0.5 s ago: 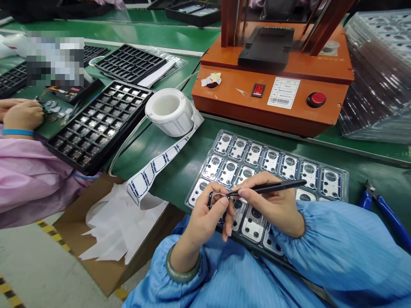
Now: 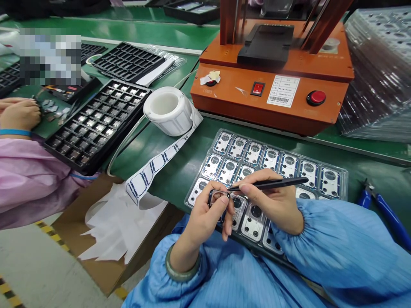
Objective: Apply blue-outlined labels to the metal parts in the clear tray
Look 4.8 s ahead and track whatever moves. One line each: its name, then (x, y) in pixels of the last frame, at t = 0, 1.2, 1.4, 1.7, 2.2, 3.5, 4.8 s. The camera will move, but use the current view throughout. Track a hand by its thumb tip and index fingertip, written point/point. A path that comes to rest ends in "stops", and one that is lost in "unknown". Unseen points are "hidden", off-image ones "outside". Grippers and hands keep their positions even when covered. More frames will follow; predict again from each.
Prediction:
metal plate with holes: (219, 204) (221, 208) (221, 209) (225, 212) (209, 218) (294, 197) (288, 212)
black tweezers: (270, 184) (253, 181) (240, 187) (254, 188) (292, 199) (316, 186) (292, 154)
left hand: (226, 196)/(227, 194) (219, 190)/(228, 194) (220, 191)/(229, 196) (221, 192)/(227, 195) (224, 195)/(224, 200) (251, 208)/(248, 193) unknown
right hand: (239, 187)/(242, 188) (239, 186)/(240, 194) (228, 193)/(234, 198) (238, 189)/(248, 203) (275, 202)/(275, 200) (297, 188)/(301, 193) (290, 156)/(285, 154)

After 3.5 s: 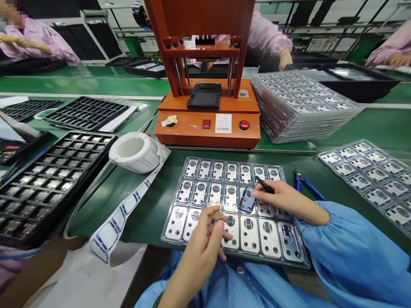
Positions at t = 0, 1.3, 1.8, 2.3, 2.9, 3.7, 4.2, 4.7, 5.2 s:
metal plate with holes: (247, 199) (227, 193) stops
black tweezers: (265, 186) (247, 165) hidden hidden hidden hidden hidden hidden hidden
white label strip on a roll: (128, 204) (128, 204) (128, 204) (128, 204) (146, 200) (147, 202) (150, 199) (149, 199) (126, 209)
blue-outlined label: (104, 240) (104, 240) (104, 240) (104, 240) (104, 245) (109, 248) (107, 248) (109, 245) (113, 235)
right hand: (254, 192)/(259, 195) (244, 168)/(243, 167) unknown

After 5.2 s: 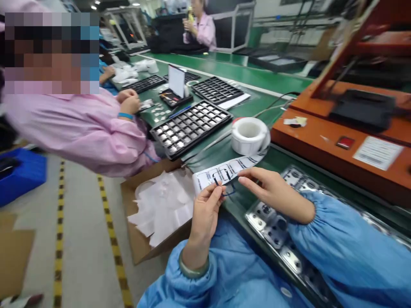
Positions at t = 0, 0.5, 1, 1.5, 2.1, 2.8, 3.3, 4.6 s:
blue-outlined label: (225, 183) (316, 192) outside (396, 226) (355, 234) (356, 235) (364, 239) (361, 245)
left hand: (221, 187)/(220, 183) (267, 200)/(260, 178) outside/(387, 299) (327, 260)/(332, 233) (336, 231)/(317, 224) (336, 233)/(330, 237) (342, 239)/(337, 244) (343, 243)/(342, 248)
right hand: (241, 179)/(237, 177) (326, 206)/(325, 214) outside (403, 244)/(380, 241) (368, 253)/(361, 256) (381, 247)/(359, 262) (381, 252)/(373, 257) (366, 258)/(359, 262)

